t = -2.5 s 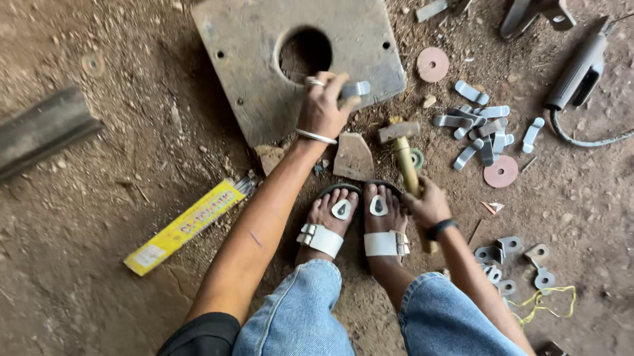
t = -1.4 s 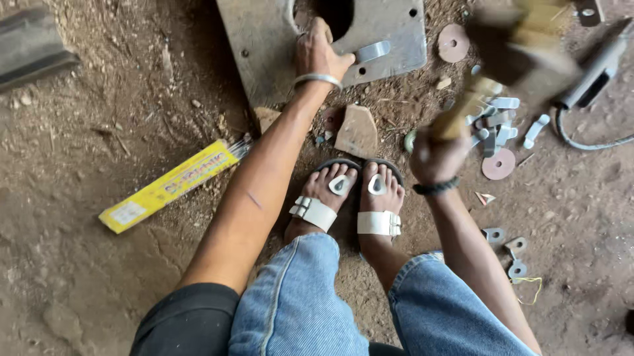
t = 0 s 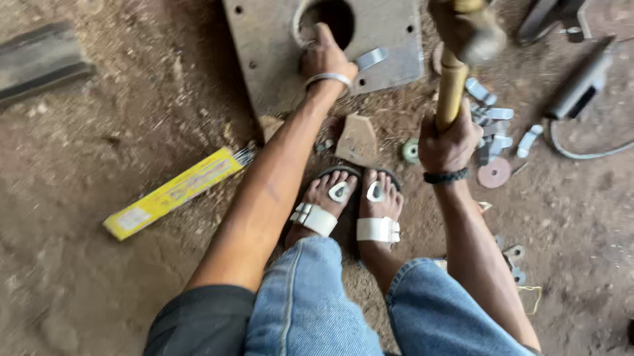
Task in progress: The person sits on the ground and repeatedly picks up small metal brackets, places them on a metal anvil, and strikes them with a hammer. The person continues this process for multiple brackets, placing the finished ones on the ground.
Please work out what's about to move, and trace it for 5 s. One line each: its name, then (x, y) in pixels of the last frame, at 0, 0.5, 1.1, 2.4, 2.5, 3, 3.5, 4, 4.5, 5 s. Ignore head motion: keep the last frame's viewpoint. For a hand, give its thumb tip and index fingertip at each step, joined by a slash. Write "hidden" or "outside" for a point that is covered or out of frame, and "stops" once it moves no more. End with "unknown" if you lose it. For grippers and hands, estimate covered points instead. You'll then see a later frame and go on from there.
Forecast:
hammer with bamboo handle: (454, 74) (415, 116) (421, 117) (416, 97) (443, 83) (459, 91) (416, 91) (448, 177) (507, 238) (507, 238)
curved silver strip bracket: (371, 59) (368, 67) (372, 53) (370, 64) (370, 66) (371, 67) (369, 60) (383, 71) hidden hidden
small dark square plate with hole: hidden hidden hidden hidden hidden hidden hidden hidden (491, 335) (502, 355)
left hand: (347, 64)/(322, 24) (345, 70)/(330, 38) (369, 52)/(370, 53) (351, 65)/(336, 69) (349, 66)/(335, 70) (351, 64)/(336, 68) (347, 62)/(335, 67) (373, 90)/(370, 71) (431, 166)/(444, 140) (316, 196)/(309, 174)
right hand: (440, 112)/(447, 111) (417, 154)/(419, 144) (408, 157)/(413, 150) (413, 140)/(416, 132) (427, 135)/(435, 128) (426, 144)/(431, 131) (407, 142)/(412, 135) (403, 219)/(405, 209) (419, 317)/(430, 311) (440, 306)/(461, 302)

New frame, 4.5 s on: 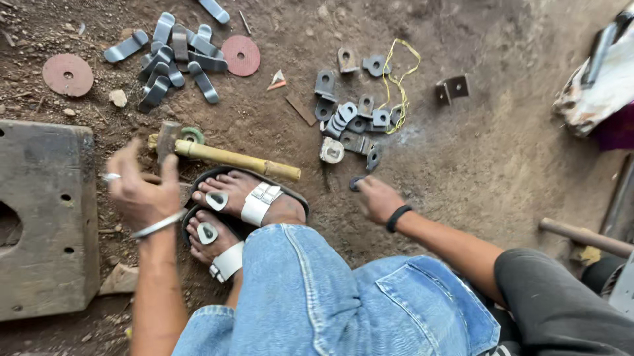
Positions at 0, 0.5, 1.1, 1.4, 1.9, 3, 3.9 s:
hammer with bamboo handle: (218, 155) (218, 155) (218, 155) (218, 155) (218, 155) (213, 142) (96, 133)
curved silver strip bracket: hidden hidden hidden hidden (289, 125) (41, 174) outside
small dark square plate with hole: (356, 184) (377, 184) (377, 184) (377, 184) hidden hidden hidden
dark metal bracket with hole: (373, 156) (370, 156) (373, 168) (361, 178) hidden hidden hidden
left hand: (168, 162)/(133, 147) (170, 274)/(147, 273) (190, 289)/(172, 287) (196, 283)/(178, 281) (165, 217)/(137, 189) (47, 191)/(25, 199) (7, 177)/outside
right hand: (355, 198)/(356, 184) (362, 166)/(370, 142) (368, 164)/(369, 148) (365, 136)/(363, 127) (294, 124)/(293, 123) (213, 152)/(211, 143) (136, 152)/(132, 135)

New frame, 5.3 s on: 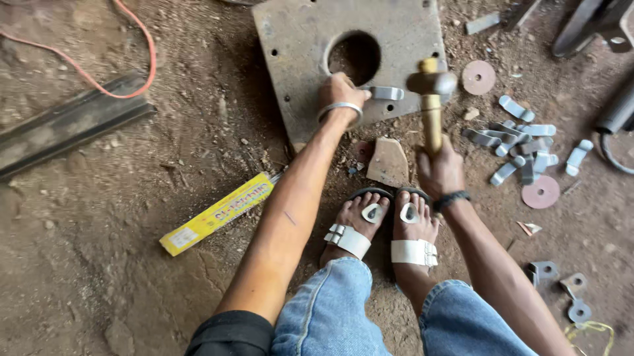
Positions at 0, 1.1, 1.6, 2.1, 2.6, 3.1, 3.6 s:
hammer with bamboo handle: (432, 117) (468, 129) (437, 139) (439, 139) (440, 138) (406, 133) (427, 197)
curved silver strip bracket: (384, 93) (391, 96) (389, 96) (388, 96) (386, 97) (381, 98) (397, 104)
left hand: (365, 93)/(353, 90) (380, 96)/(355, 81) (395, 95)/(391, 90) (368, 92)/(358, 95) (365, 95)/(355, 97) (367, 97)/(356, 101) (388, 111)/(388, 96)
right hand: (423, 149)/(428, 148) (439, 150)/(445, 147) (430, 174)/(440, 171) (428, 168)/(434, 166) (431, 159)/(435, 154) (413, 159)/(422, 155) (415, 218)/(416, 216)

